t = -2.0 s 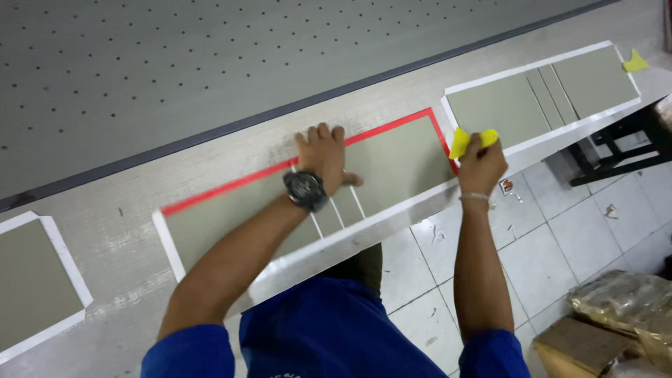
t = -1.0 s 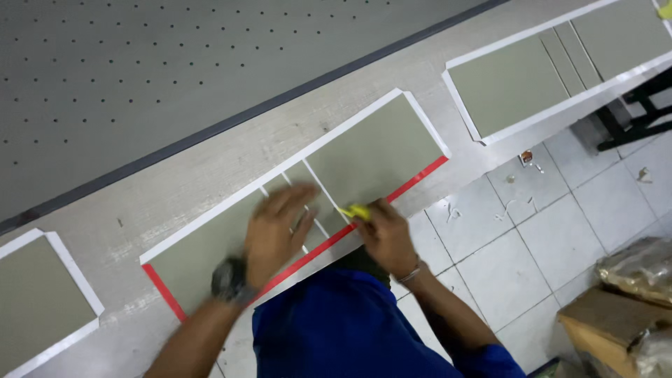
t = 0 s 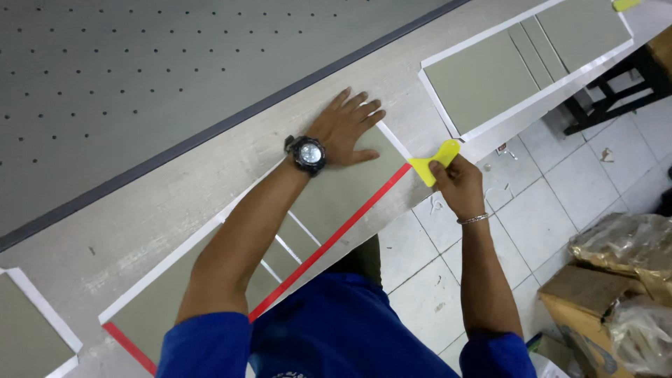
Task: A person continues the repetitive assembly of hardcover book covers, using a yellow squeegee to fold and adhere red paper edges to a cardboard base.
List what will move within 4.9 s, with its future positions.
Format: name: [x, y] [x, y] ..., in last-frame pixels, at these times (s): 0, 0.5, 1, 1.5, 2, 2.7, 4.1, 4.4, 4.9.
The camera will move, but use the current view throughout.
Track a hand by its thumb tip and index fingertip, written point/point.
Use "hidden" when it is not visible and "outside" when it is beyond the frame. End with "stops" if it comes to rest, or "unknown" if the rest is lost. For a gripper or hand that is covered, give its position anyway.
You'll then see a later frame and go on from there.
yellow plastic squeegee: [435, 162] [432, 153] [367, 178] [371, 92] [447, 145] [399, 158] [285, 184] [253, 217] [308, 135]
red-papered cardboard book cover: [262, 255] [268, 259] [264, 253] [264, 240] [260, 210] [264, 213] stops
left hand: [378, 156]/[385, 112] [378, 152]/[382, 131] [369, 133]/[371, 131] [331, 170]/[283, 140] [355, 165]/[330, 141] [345, 174]/[330, 149] [251, 214]/[225, 190] [244, 228]/[220, 200] [240, 225]/[218, 198]
right hand: [430, 163]/[432, 163] [429, 152]/[437, 157] [376, 186]/[366, 180] [362, 100]/[362, 95] [444, 154]/[444, 150] [405, 166]/[392, 161] [294, 175]/[281, 182] [259, 214]/[246, 218] [315, 140]/[308, 135]

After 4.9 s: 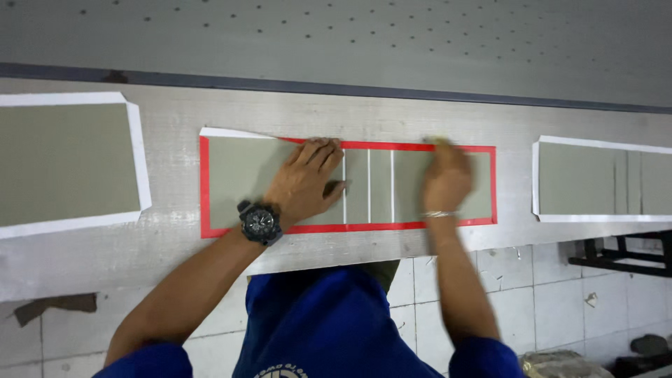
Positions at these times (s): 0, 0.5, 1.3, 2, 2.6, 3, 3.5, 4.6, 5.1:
yellow plastic squeegee: [437, 143] [342, 125] [257, 198] [497, 146] [423, 222] [512, 181] outside [413, 218] [517, 237]
red-papered cardboard book cover: [350, 186] [350, 186] [350, 186] [350, 186] [350, 186] [363, 192] outside outside outside
red-papered cardboard book cover: [614, 181] [614, 181] [614, 181] [614, 181] [614, 181] [614, 181] [614, 181] [475, 195] [310, 234]
left hand: [344, 184]/[343, 151] [276, 177]/[260, 140] [205, 170]/[201, 133] [255, 155]/[231, 134] [261, 152]/[231, 139] [241, 145]/[214, 141] [199, 127]/[178, 106] [411, 164]/[421, 154] [412, 223]/[433, 207]
right hand: [441, 151]/[436, 143] [337, 131]/[334, 128] [263, 194]/[253, 195] [497, 155]/[501, 156] [423, 238]/[429, 216] [513, 179]/[508, 176] outside [410, 232]/[411, 219] [511, 231]/[513, 239]

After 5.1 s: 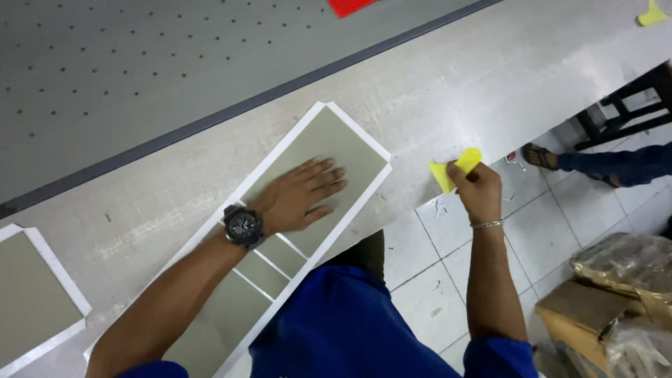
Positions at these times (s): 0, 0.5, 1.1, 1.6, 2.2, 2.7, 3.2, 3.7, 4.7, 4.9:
yellow plastic squeegee: [455, 169] [379, 126] [350, 105] [414, 179] [437, 94] [444, 96] [388, 152] [325, 43] [540, 52] [561, 35]
red-papered cardboard book cover: [247, 262] [245, 271] [237, 260] [241, 245] [287, 209] [287, 209] [289, 216] [280, 212] stops
red-papered cardboard book cover: [32, 299] [32, 299] [32, 299] [32, 299] [32, 299] [32, 299] [39, 306] [47, 313] stops
red-papered cardboard book cover: hidden hidden [38, 79] [38, 79] [38, 79] [38, 79] [38, 79] [38, 79] [508, 28] [519, 33]
left hand: [335, 209]/[347, 185] [348, 155]/[366, 106] [294, 147]/[281, 121] [313, 173]/[280, 155] [377, 160]/[354, 128] [103, 171]/[34, 169] unknown
right hand: [446, 167]/[452, 172] [368, 133]/[375, 133] [350, 108]/[346, 106] [416, 175]/[405, 176] [435, 97]/[438, 88] [437, 99]/[440, 94] [385, 151]/[379, 129] [310, 57]/[320, 34] [518, 52]/[534, 43] [533, 38]/[558, 28]

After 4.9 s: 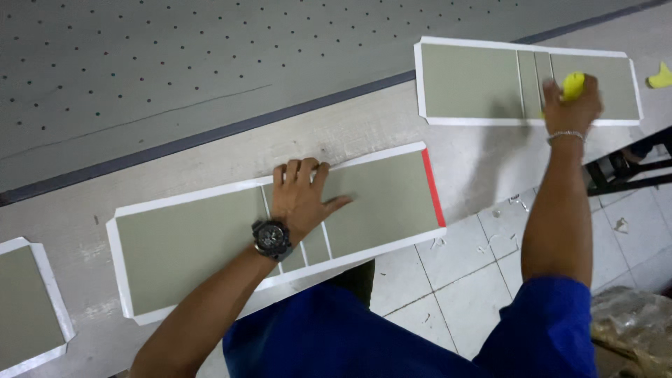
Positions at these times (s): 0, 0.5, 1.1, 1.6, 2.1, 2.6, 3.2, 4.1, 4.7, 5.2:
yellow plastic squeegee: [570, 88] [416, 131] [453, 146] [481, 156] [411, 150] [452, 152] [323, 173] [280, 181] [165, 232] [266, 173]
red-papered cardboard book cover: [527, 83] [525, 82] [528, 75] [531, 111] [541, 130] stops
left hand: [353, 198]/[324, 167] [348, 197]/[334, 169] [339, 204]/[334, 172] [338, 203]/[333, 174] [342, 202]/[333, 176] [336, 198]/[330, 176] [273, 222]/[252, 187] [192, 234]/[159, 197] [123, 228]/[144, 217] [157, 226]/[151, 213]
right hand: [542, 88]/[568, 80] [408, 148]/[409, 137] [474, 84]/[466, 70] [485, 155]/[470, 138] [410, 152]/[399, 145] [439, 156]/[438, 149] [325, 175]/[317, 172] [268, 183]/[257, 180] [176, 232]/[158, 232] [276, 181]/[272, 175]

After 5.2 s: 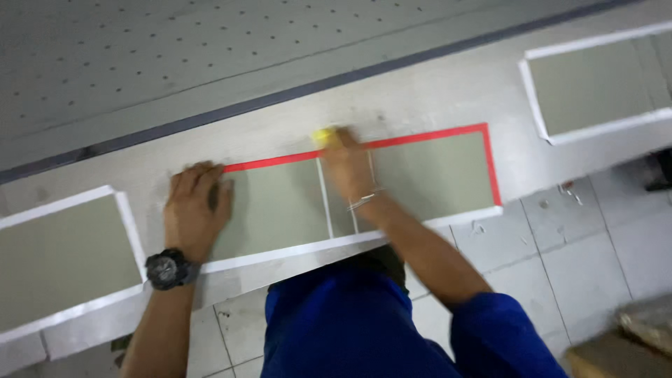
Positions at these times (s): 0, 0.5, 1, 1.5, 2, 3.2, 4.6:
yellow plastic squeegee: [324, 138] [556, 166] [583, 177] [421, 208] [524, 186] [451, 102] [471, 114]
red-papered cardboard book cover: [338, 196] [344, 211] [307, 130] [341, 181] [327, 211] [330, 208] [316, 186]
left hand: [228, 181]/[222, 168] [389, 189]/[367, 146] [293, 174]/[303, 193] [388, 193]/[396, 175] [390, 176]/[396, 157] [397, 173]/[353, 129] [409, 173]/[392, 139]
right hand: [334, 146]/[331, 140] [548, 161]/[547, 156] [583, 170]/[581, 165] [425, 217]/[429, 205] [518, 181]/[523, 180] [446, 107]/[444, 103] [469, 130]/[468, 123]

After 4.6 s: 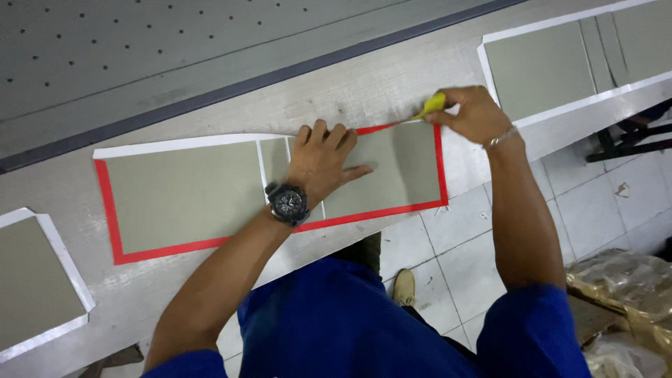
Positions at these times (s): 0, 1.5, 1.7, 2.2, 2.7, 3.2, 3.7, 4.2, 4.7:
yellow plastic squeegee: [430, 106] [323, 124] [321, 162] [410, 94] [251, 124] [197, 169] [169, 168] [466, 124] outside
red-papered cardboard book cover: [275, 189] [294, 183] [294, 183] [294, 183] [294, 183] [294, 183] [294, 183] [300, 188] outside
red-papered cardboard book cover: [35, 283] [35, 283] [35, 283] [35, 283] [35, 283] [35, 283] [35, 283] [35, 283] outside
left hand: [371, 170]/[353, 134] [291, 178]/[259, 140] [287, 179]/[257, 145] [245, 184]/[245, 165] [194, 201]/[168, 163] [156, 211]/[150, 189] [138, 203]/[120, 182] [168, 185]/[143, 177] outside
right hand: [429, 122]/[429, 115] [336, 123]/[319, 123] [332, 162]/[315, 162] [403, 106]/[408, 111] [239, 135]/[241, 138] [210, 168]/[188, 171] [180, 175]/[180, 162] [462, 123]/[462, 117] outside

